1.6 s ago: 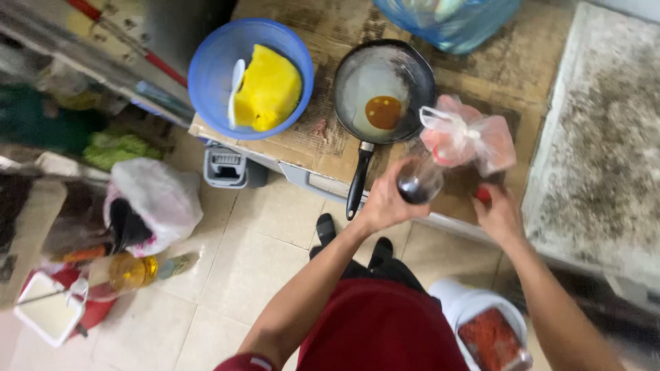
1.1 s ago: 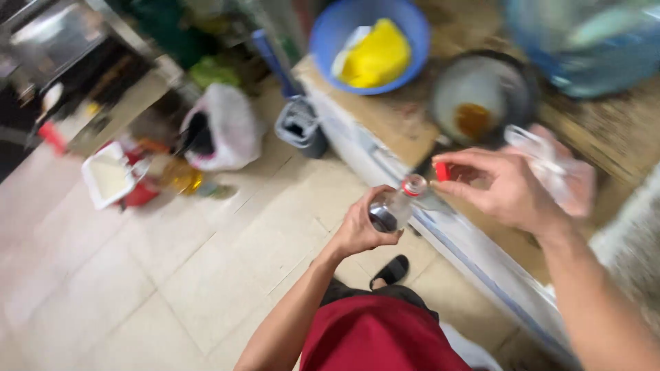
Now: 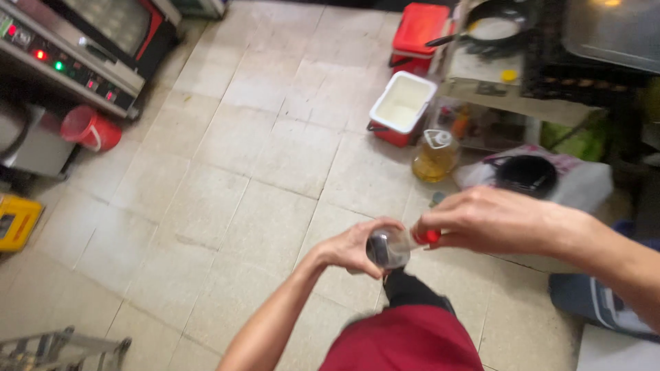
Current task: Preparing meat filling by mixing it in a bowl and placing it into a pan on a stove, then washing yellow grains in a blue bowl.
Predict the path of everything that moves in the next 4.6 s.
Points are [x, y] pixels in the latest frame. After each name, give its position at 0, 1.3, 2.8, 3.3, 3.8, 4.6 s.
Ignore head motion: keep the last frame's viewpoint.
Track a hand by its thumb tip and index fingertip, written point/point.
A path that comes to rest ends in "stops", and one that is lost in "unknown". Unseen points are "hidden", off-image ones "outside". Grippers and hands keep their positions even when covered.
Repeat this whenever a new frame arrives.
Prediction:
clear sauce bottle: [394, 245] outside [428, 83] [443, 142] hidden hidden
red bottle cap: [430, 237] outside [421, 90] [444, 145] hidden hidden
left hand: [380, 278]/[403, 230] outside [343, 20]/[348, 25] unknown
right hand: [434, 252]/[417, 237] outside [421, 83]/[424, 90] [448, 140]/[450, 147] [404, 77]/[401, 75] outside

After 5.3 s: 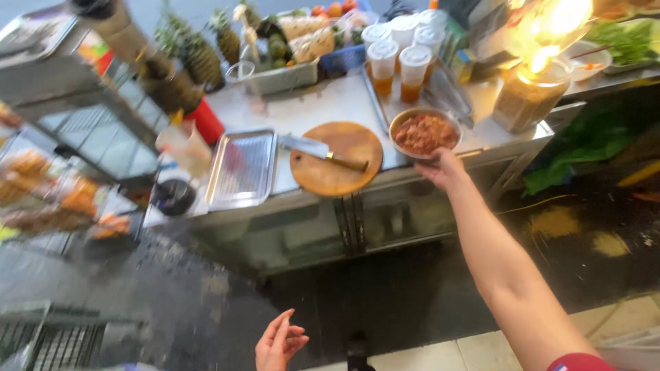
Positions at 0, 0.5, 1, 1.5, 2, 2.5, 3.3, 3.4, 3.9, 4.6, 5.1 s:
metal bowl of marinated meat: [424, 135] [446, 195] outside hidden hidden hidden hidden hidden hidden hidden hidden
left hand: [284, 320]/[289, 312] [374, 229]/[381, 223] outside unknown
right hand: [433, 151]/[431, 148] [465, 240]/[461, 226] outside unknown

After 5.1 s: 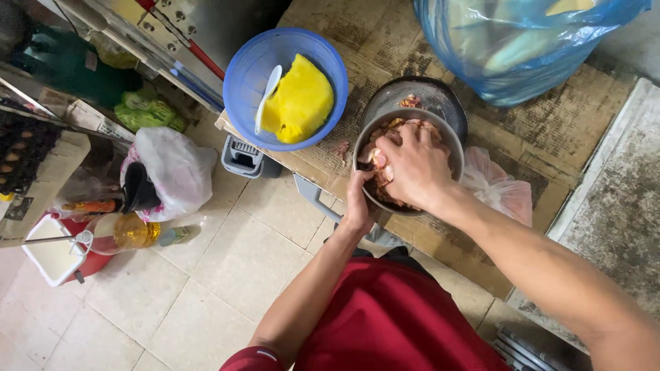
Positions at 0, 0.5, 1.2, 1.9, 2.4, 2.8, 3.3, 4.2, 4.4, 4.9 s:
metal bowl of marinated meat: [406, 161] [394, 151] [330, 155] [398, 114] [417, 132] [417, 145] [410, 137] [341, 151] [310, 162] [266, 177]
left hand: [368, 172]/[383, 165] [353, 157]/[374, 152] [294, 174]/[305, 158] [356, 133]/[365, 125] [376, 149]/[380, 131] [374, 157]/[381, 157] [373, 148]/[378, 131] [306, 166]/[321, 156] [277, 181]/[290, 164] [239, 201]/[250, 182]
right hand: [395, 187]/[384, 141] [412, 149]/[408, 117] [409, 125]/[405, 109] [435, 138]/[445, 100] [409, 174]/[415, 94] [408, 179]/[422, 120] [408, 149]/[409, 121] [422, 122]/[419, 101] [405, 134]/[410, 100] [392, 117]/[389, 106]

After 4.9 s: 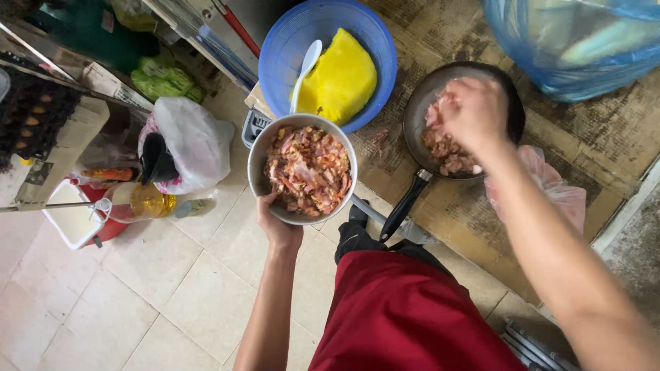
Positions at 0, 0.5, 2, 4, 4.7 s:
metal bowl of marinated meat: [303, 169] [309, 174] [428, 192] [542, 265] [542, 265]
white chest freezer lid: [634, 258] [634, 258] [634, 258] outside outside
left hand: [272, 191]/[282, 171] [275, 196]/[286, 177] [383, 186]/[395, 175] [552, 249]/[537, 220] outside
right hand: [440, 110]/[437, 96] [373, 145]/[369, 137] [590, 160]/[592, 140] outside outside

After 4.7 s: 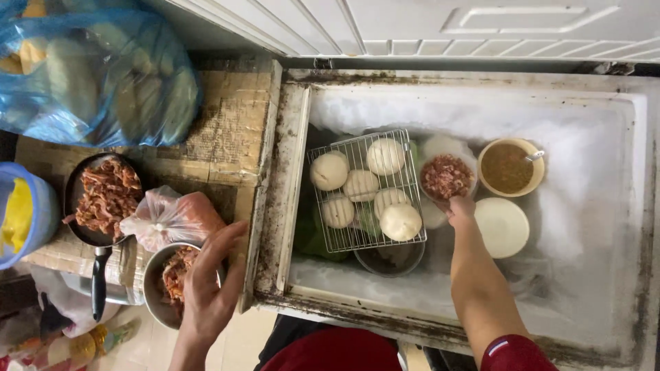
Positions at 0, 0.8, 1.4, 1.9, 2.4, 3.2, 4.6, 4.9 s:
translucent plastic bowl: [448, 176] [247, 239] [86, 260] [54, 244] [48, 238] [43, 243] [47, 250] [47, 237]
left hand: [240, 256]/[237, 224] [204, 253]/[229, 228] [43, 276]/[76, 254] [6, 254]/[56, 232] outside/[35, 241] outside/[28, 244] outside/[44, 245] outside/[50, 233]
right hand: [451, 197]/[458, 187] [297, 234]/[290, 217] [68, 294]/[38, 251] [83, 253]/[67, 223] [84, 201]/[73, 173] [94, 208]/[94, 198] [65, 247]/[43, 226] [13, 225]/[7, 207]

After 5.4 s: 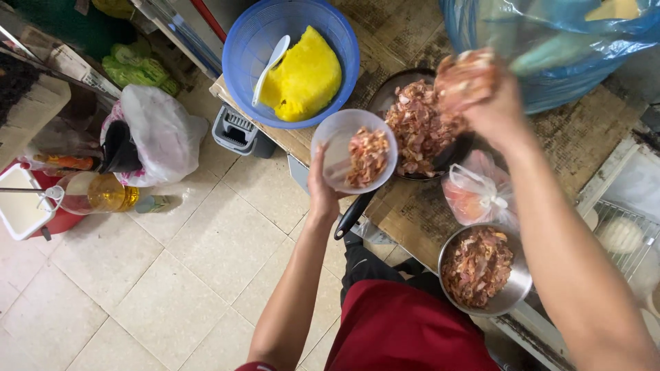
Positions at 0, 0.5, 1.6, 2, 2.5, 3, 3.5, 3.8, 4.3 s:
translucent plastic bowl: [353, 151] [335, 172] [459, 210] [551, 276] [553, 290] [547, 291] [535, 283] [506, 247] [522, 246]
left hand: [318, 150]/[328, 140] [299, 177]/[311, 162] [436, 201]/[431, 179] [528, 281]/[519, 243] [531, 308]/[535, 266] [523, 312]/[535, 269] [516, 299]/[525, 255] [486, 257]/[483, 212] [494, 234]/[488, 199]
right hand: [449, 91]/[451, 73] [380, 134]/[392, 88] [451, 211]/[457, 187] [500, 286]/[517, 262] [497, 282]/[513, 258] [484, 293]/[494, 272] [482, 290]/[492, 272] [485, 291]/[497, 268] [555, 263]/[561, 244]

